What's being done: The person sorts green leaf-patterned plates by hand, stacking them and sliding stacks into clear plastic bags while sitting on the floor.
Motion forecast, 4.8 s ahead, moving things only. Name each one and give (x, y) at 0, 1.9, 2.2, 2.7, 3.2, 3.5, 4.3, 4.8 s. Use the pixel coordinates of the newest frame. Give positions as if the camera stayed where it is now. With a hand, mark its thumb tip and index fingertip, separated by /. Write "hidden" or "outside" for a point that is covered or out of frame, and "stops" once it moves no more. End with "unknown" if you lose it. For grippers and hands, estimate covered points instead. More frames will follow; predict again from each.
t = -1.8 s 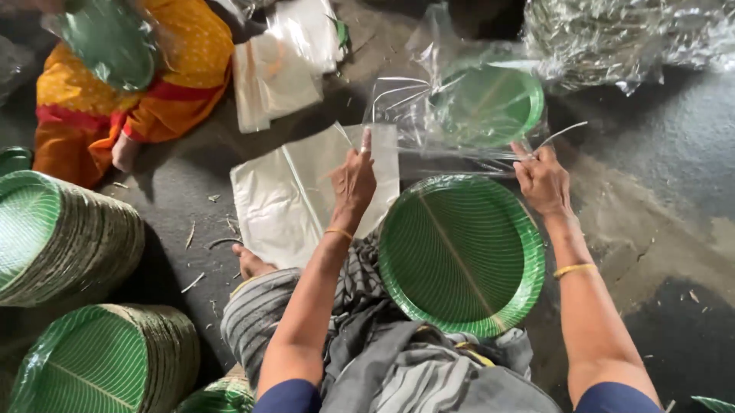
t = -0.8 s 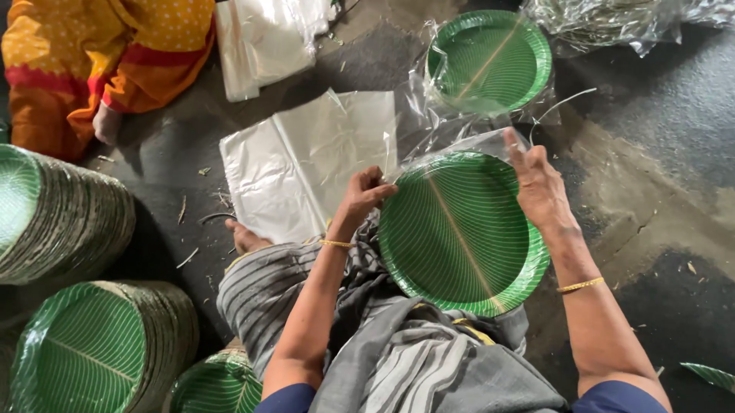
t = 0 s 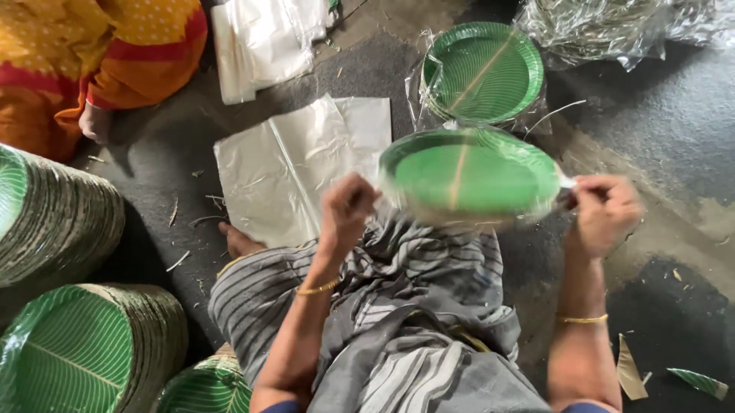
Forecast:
stack of green leaf-patterned plates: hidden (103, 306) (330, 204) (300, 288) (354, 204) (354, 202) (308, 247) (281, 302)
crumpled green leaf-patterned plates: (204, 394) (204, 394) (204, 394) (204, 394) outside outside outside outside
left hand: (378, 198)/(373, 203) (178, 325)/(170, 319) (379, 222)/(368, 220) (323, 325)/(314, 328) outside outside (269, 403)/(258, 412) (272, 400)/(267, 406)
right hand: (586, 188)/(586, 190) (376, 206)/(361, 194) (415, 157)/(408, 162) unknown

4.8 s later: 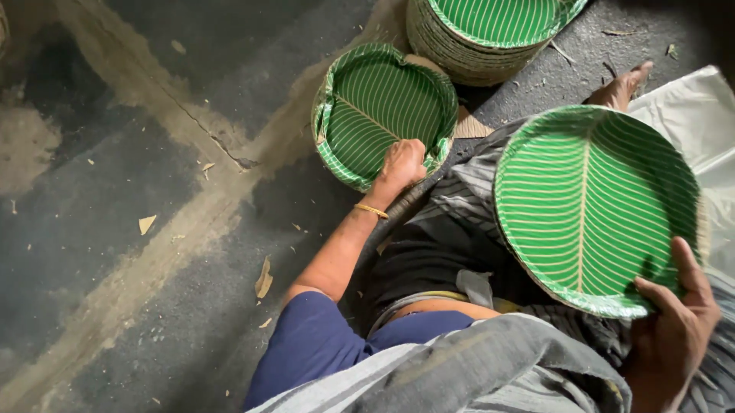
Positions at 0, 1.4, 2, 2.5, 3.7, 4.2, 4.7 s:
stack of green leaf-patterned plates: (597, 212) (549, 162) (557, 178) (552, 180) (539, 177) (541, 185) (546, 193)
crumpled green leaf-patterned plates: (385, 117) (598, 164) (593, 182) (590, 184) (574, 179) (576, 187) (581, 195)
left hand: (424, 168)/(419, 163) (538, 234)/(565, 227) (561, 237)/(577, 183) (587, 214)/(591, 152) (579, 225)/(589, 158) (549, 257)/(589, 202) (543, 266)/(592, 216)
right hand: (642, 282)/(677, 240) (634, 222)/(612, 195) (595, 219)/(634, 199) (593, 219)/(635, 212) (572, 241)/(607, 225) (608, 191)/(623, 183) (614, 205)/(623, 204)

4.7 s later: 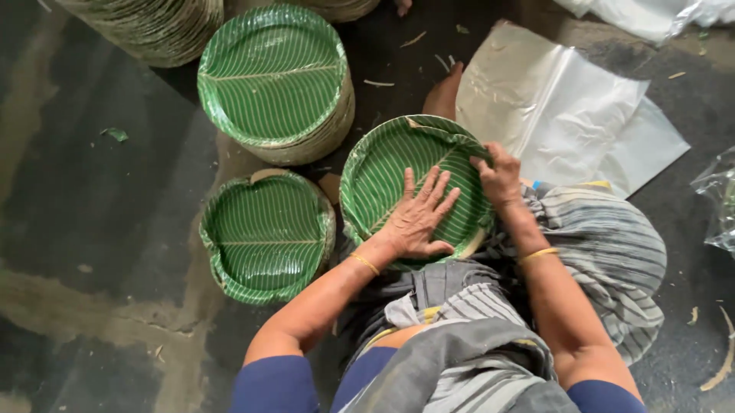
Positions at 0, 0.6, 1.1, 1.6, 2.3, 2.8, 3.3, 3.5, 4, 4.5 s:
stack of green leaf-patterned plates: (417, 192) (396, 181) (397, 181) (424, 191) (523, 184) (511, 200) stops
crumpled green leaf-patterned plates: (417, 192) (396, 181) (397, 181) (424, 191) (523, 184) (511, 200) stops
small batch of green leaf-patterned plates: (272, 76) (272, 76) (272, 76) (272, 76) (269, 80) (242, 75) (223, 62) (265, 94) (128, 112) (263, 89)
left hand: (455, 250)/(455, 187) (448, 219)/(421, 161) (449, 221)/(424, 162) (374, 170)/(353, 147) (337, 114)/(327, 114) (250, 102)/(243, 100) (292, 126)/(292, 121) (315, 150)/(314, 147) (117, 97)/(71, 87) (309, 154)/(307, 151)
right hand: (472, 160)/(479, 154) (450, 153)/(458, 144) (451, 144)/(455, 120) (478, 193)/(474, 164) (558, 223)/(562, 202) (547, 240)/(552, 212) (547, 235)/(553, 210) (547, 236)/(553, 211) (550, 241)/(557, 216) (549, 240)/(556, 216)

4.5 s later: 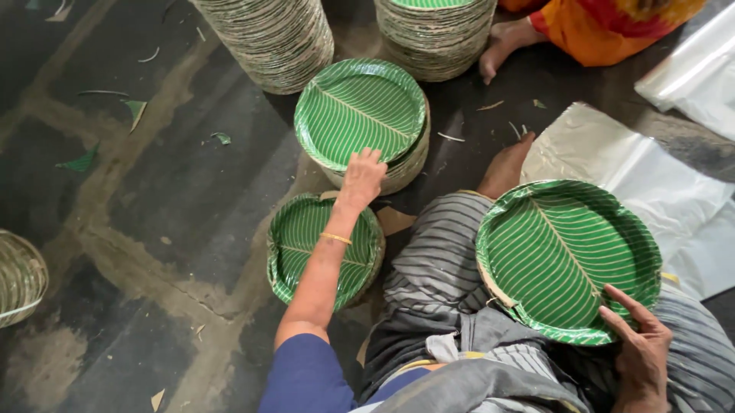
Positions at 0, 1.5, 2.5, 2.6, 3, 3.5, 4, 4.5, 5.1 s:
stack of green leaf-patterned plates: (568, 262) (648, 285) (624, 260) (625, 260) (627, 262) (625, 261) (627, 257) (625, 262) (621, 260)
crumpled green leaf-patterned plates: (568, 262) (648, 285) (623, 257) (624, 256) (625, 259) (623, 257) (627, 255) (625, 259) (621, 258)
small batch of green leaf-patterned plates: (359, 115) (625, 263) (585, 247) (583, 249) (584, 252) (586, 253) (585, 252) (583, 260) (587, 255)
left hand: (381, 177)/(379, 174) (600, 325)/(613, 299) (549, 285)/(562, 269) (543, 284)/(557, 270) (538, 279)/(545, 273) (532, 261)/(545, 221) (547, 274)/(559, 262) (542, 280)/(551, 282) (562, 293)/(573, 270)
right hand: (601, 313)/(611, 290) (638, 308)/(642, 277) (539, 303)/(608, 260) (538, 303)/(607, 261) (540, 302)/(607, 263) (541, 304)/(602, 267) (542, 304)/(601, 272) (541, 308)/(594, 279) (541, 310)/(598, 279)

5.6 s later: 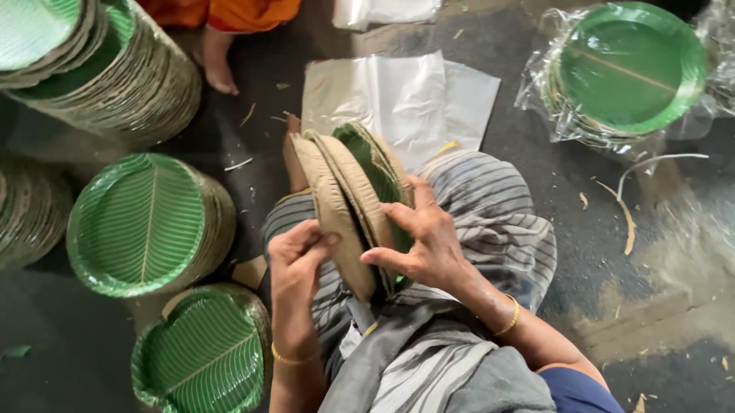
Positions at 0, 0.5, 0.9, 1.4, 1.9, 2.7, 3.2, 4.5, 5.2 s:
stack of green leaf-patterned plates: (377, 189) (421, 197) (505, 216) (493, 215) (527, 178) (526, 170) (525, 172) (521, 201) (517, 205)
crumpled green leaf-patterned plates: (373, 184) (421, 197) hidden hidden hidden hidden hidden hidden hidden
small batch of green leaf-patterned plates: (339, 216) (339, 201) (508, 212) (495, 215) (531, 176) (530, 169) (528, 171) (521, 201) (517, 205)
left hand: (337, 240)/(340, 239) (348, 227)/(345, 216) (430, 264)/(442, 257) (443, 208)/(438, 184) (475, 137)/(471, 136) (467, 225)/(470, 215) (479, 244)/(491, 233) (409, 140)/(411, 138) (402, 129)/(404, 128)
right hand: (363, 262)/(379, 205) (452, 235)/(462, 169) (612, 235)/(578, 228) (545, 235)/(581, 191) (495, 199)/(509, 150) (490, 181)/(515, 141) (487, 183)/(512, 142) (466, 221)/(492, 172) (463, 221)/(492, 173)

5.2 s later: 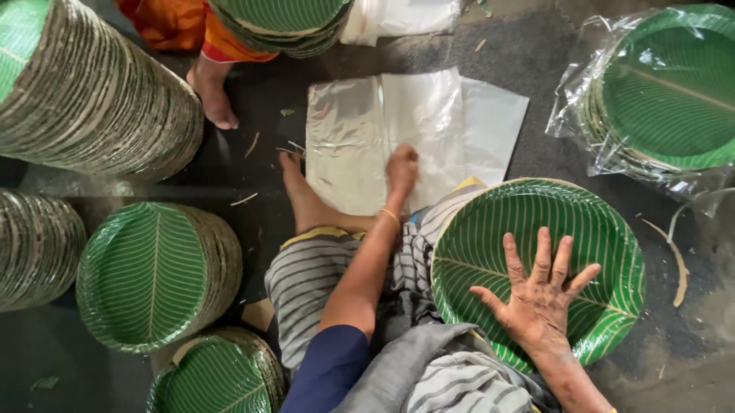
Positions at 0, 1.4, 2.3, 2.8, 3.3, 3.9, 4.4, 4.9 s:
stack of green leaf-patterned plates: (537, 275) (511, 283) stops
small batch of green leaf-patterned plates: (537, 275) (511, 283) stops
clear plastic bag: (385, 140) (500, 262) (505, 284) (481, 283) (452, 278) (447, 285) (464, 223) (526, 109)
clear plastic bag: hidden hidden (359, 164) (382, 156) stops
left hand: (411, 156)/(413, 155) (499, 314)/(497, 302) (288, 166)/(286, 173) (527, 353)/(513, 338) (381, 241)/(387, 248) (389, 275)/(395, 264) (408, 268)/(416, 255) (403, 167)/(420, 142)
right hand: (474, 292)/(508, 237) (584, 281)/(572, 270) (611, 306)/(603, 307) (541, 323)/(521, 322) (556, 305)/(540, 308) (518, 340)/(516, 338) (576, 265)/(565, 234) (637, 194)/(646, 184)

